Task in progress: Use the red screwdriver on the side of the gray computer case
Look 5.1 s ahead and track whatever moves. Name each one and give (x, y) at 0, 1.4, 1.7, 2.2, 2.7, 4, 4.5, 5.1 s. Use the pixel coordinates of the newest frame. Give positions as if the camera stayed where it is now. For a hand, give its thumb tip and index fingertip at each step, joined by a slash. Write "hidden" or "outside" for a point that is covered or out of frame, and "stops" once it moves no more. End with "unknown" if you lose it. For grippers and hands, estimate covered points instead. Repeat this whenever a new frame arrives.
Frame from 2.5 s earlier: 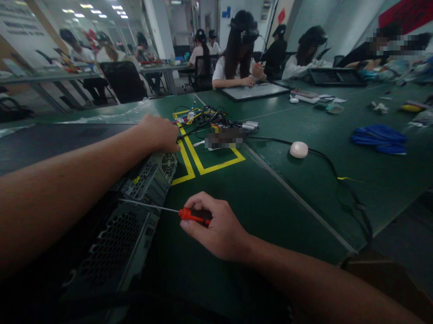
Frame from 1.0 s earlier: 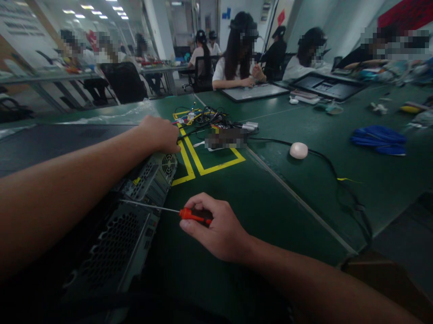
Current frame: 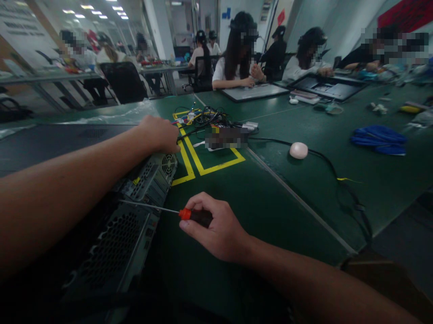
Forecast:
right hand: (179, 225)/(186, 217) (178, 225)/(185, 217) (179, 225)/(186, 217) (181, 216)/(179, 217) (179, 225)/(185, 218) stops

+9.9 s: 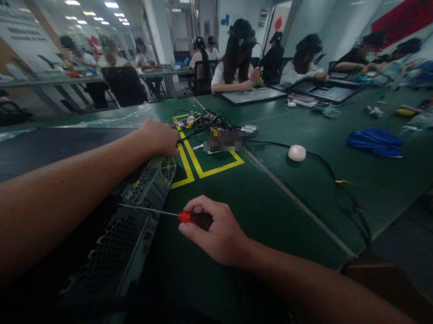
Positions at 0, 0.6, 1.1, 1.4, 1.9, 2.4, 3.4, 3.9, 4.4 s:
right hand: (177, 229)/(183, 221) (180, 221)/(178, 218) (178, 228)/(183, 220) (179, 228)/(183, 220) (178, 229)/(182, 220) (179, 228)/(183, 220) (182, 216)/(178, 221) (179, 228)/(184, 219) (179, 227)/(184, 219)

